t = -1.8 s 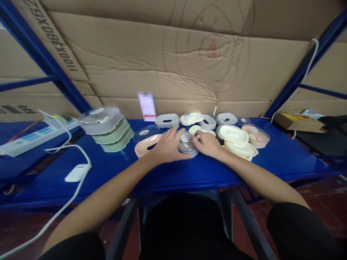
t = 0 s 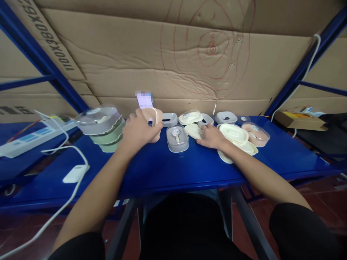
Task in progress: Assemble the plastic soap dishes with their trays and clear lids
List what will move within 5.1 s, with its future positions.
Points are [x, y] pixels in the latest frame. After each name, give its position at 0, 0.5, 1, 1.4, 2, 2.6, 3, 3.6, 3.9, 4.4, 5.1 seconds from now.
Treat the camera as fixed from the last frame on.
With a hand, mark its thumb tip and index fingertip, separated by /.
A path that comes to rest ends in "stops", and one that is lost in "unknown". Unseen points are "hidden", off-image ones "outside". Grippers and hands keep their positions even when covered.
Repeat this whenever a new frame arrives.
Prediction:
pink soap dish: [152, 123] [157, 122] [158, 124] [164, 122] [171, 127] [170, 129] [170, 132] [175, 133] [185, 125] [185, 129] [165, 123]
cream soap dish tray: [194, 131] [193, 128] [193, 128] [192, 113] [179, 121] [179, 125] [179, 133] [183, 138] [185, 131] hidden hidden
left hand: [161, 123]/[144, 114] [165, 118]/[149, 110] [166, 120]/[151, 111] [168, 116]/[160, 111] [181, 133]/[169, 112] [183, 136]/[169, 114] [178, 140]/[170, 115] [172, 145]/[173, 120] [175, 131]/[177, 121] [189, 145]/[194, 132] [161, 115]/[161, 111]
right hand: [197, 140]/[202, 130] [197, 132]/[197, 130] [201, 131]/[199, 134] [201, 118]/[205, 123] [191, 137]/[191, 141] [187, 143]/[188, 146] [192, 134]/[193, 126] [196, 131]/[185, 132] [199, 130]/[200, 129] [187, 143]/[190, 137] [198, 130]/[199, 117]

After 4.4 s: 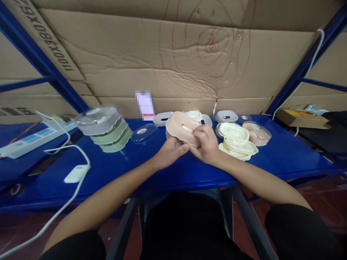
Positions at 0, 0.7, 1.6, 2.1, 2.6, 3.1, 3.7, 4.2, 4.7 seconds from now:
pink soap dish: [184, 129] [164, 123] [170, 124] [175, 126] [174, 126] [176, 128] [177, 133] [177, 133] [183, 130]
clear soap dish lid: hidden [202, 126] [185, 112] [180, 121] [177, 122] [175, 122] [176, 127] [176, 127] [182, 125]
left hand: [188, 145]/[193, 132] [160, 115]/[160, 111] [166, 116]/[170, 112] [173, 126]/[180, 116] [173, 123]/[175, 115] [165, 117]/[166, 119] [166, 119]/[170, 128] [170, 120]/[170, 129] [169, 122]/[174, 129]
right hand: [187, 143]/[189, 137] [198, 129]/[199, 117] [181, 123]/[186, 101] [178, 139]/[179, 112] [182, 128]/[180, 114] [181, 125]/[181, 127] [186, 120]/[189, 133] [184, 123]/[187, 133] [187, 123]/[186, 126]

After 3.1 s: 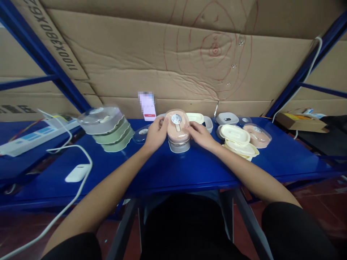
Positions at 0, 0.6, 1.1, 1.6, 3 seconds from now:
gray soap dish with clear lid: [179, 146] [179, 146] [179, 146] [176, 144] [159, 148]
pink soap dish: [178, 129] [179, 134] [178, 134] [184, 131] [182, 146]
clear soap dish lid: [177, 123] [178, 128] [178, 128] [184, 126] [182, 140]
left hand: [168, 118]/[169, 120] [168, 120]/[171, 129] [172, 121]/[171, 130] [171, 122]/[176, 129] [156, 135]/[150, 126]
right hand: [184, 126]/[183, 128] [188, 121]/[191, 134] [186, 124]/[189, 134] [189, 124]/[188, 128] [195, 126]/[198, 131]

